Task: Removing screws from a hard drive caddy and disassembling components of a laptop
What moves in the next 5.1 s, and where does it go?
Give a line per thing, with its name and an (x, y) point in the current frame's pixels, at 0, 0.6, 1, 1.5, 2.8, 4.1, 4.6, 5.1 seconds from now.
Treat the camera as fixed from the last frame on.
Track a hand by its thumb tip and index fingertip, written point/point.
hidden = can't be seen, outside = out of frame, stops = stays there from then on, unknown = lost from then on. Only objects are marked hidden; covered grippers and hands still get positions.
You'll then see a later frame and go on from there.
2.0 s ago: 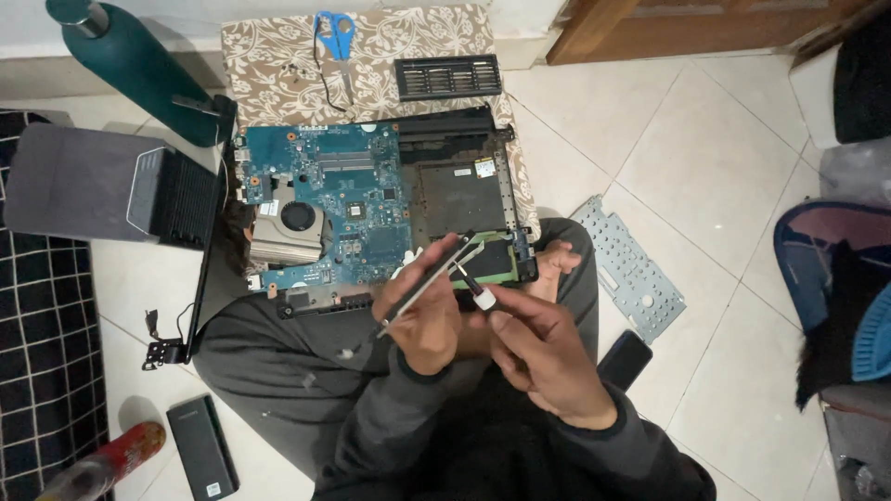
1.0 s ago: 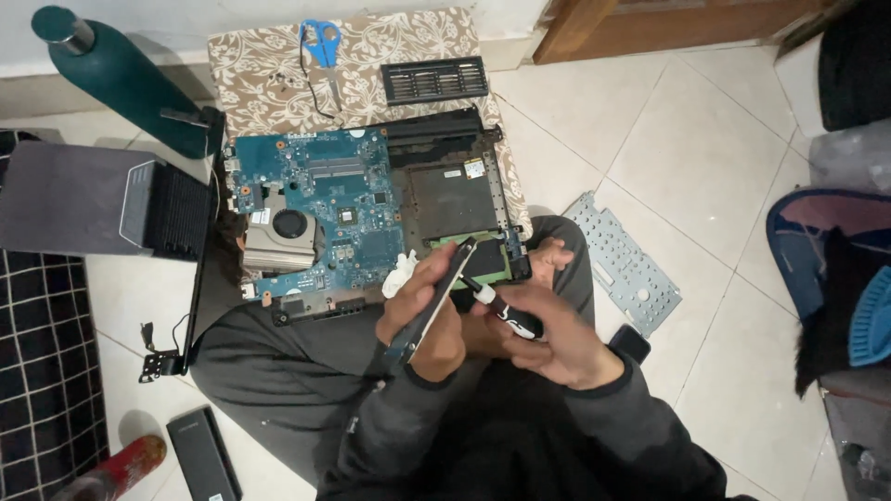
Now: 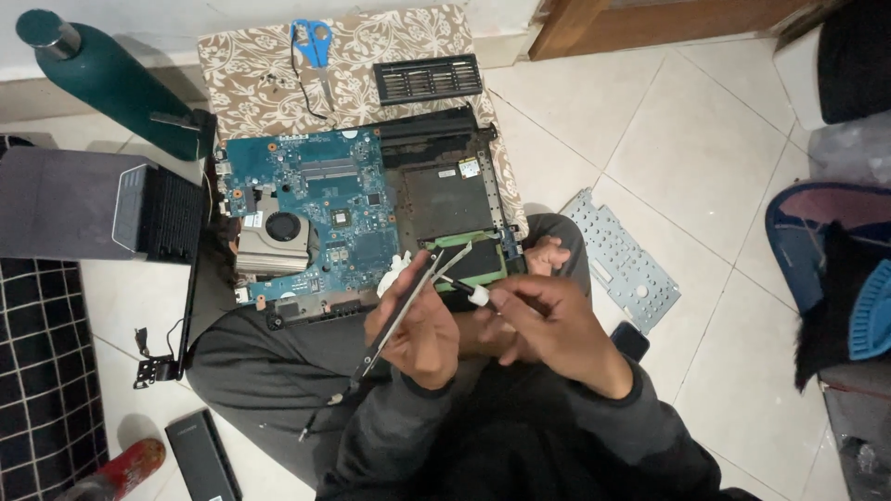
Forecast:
hard drive in metal caddy: (402, 310) (402, 312) (401, 312) (395, 312) (380, 275) (395, 294) (397, 300) (400, 303)
black and white screwdriver: (489, 301) (495, 304) (489, 303) (490, 304) (495, 293) (512, 315) stops
left hand: (416, 308)/(386, 304) (412, 316)/(382, 308) (412, 315)/(381, 309) (409, 310)/(376, 302) (424, 274)/(374, 236) (440, 289)/(400, 257) (441, 290)/(404, 267) (443, 297)/(405, 273)
right hand: (500, 295)/(483, 298) (475, 315)/(488, 292) (500, 297)/(496, 324) (503, 291)/(503, 338) (509, 319)/(497, 289) (527, 346)/(515, 306) stops

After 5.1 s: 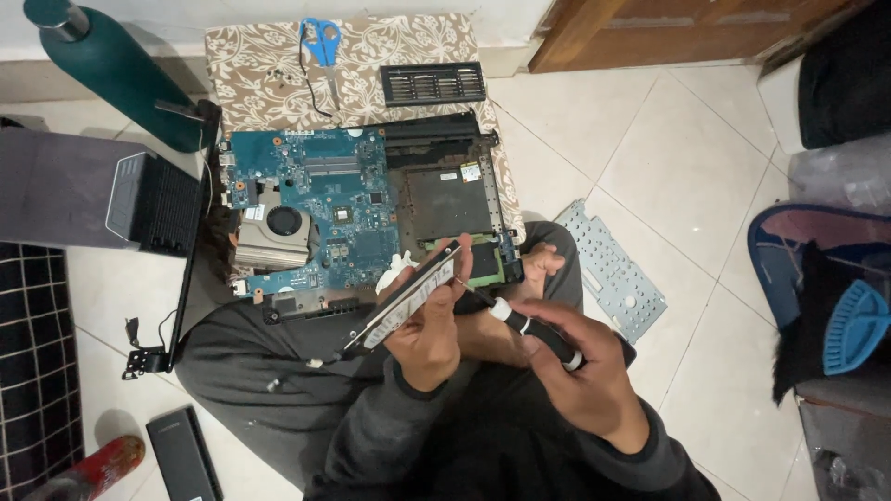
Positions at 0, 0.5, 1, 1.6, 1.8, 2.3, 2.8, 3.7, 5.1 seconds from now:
hard drive in metal caddy: (408, 301) (407, 300) (404, 303) (407, 306) (410, 308) (422, 322) stops
left hand: (450, 297)/(415, 271) (450, 293)/(412, 270) (447, 297)/(408, 271) (449, 302)/(409, 279) (449, 303)/(412, 278) (423, 295)/(450, 258) (446, 293)/(430, 271) (445, 301)/(425, 283) (444, 296)/(432, 275)
right hand: (531, 348)/(519, 311) (532, 344)/(522, 308) (533, 346)/(524, 311) (533, 345)/(528, 311) (531, 345)/(527, 311) (541, 312)/(509, 303) (526, 314)/(496, 328) (528, 312)/(508, 308) (512, 325)/(522, 301)

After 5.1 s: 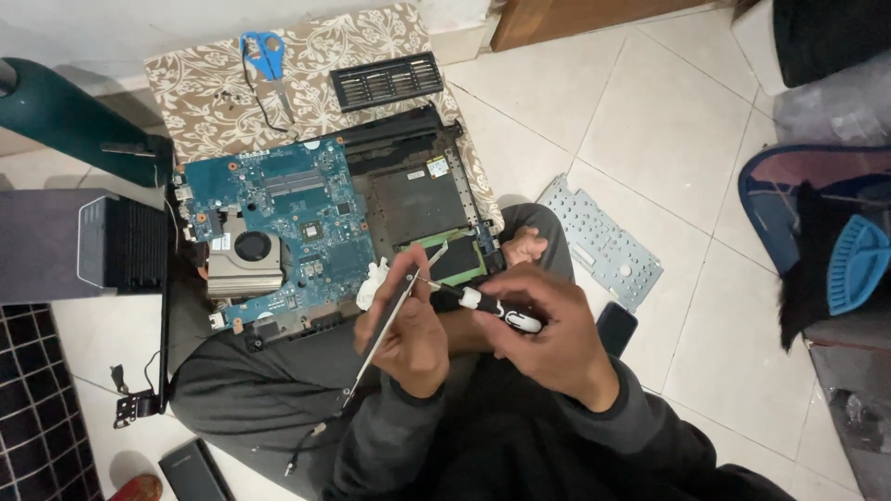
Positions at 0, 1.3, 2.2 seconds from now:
right hand: (476, 319)/(483, 292) (488, 311)/(469, 304) (478, 318)/(482, 297)

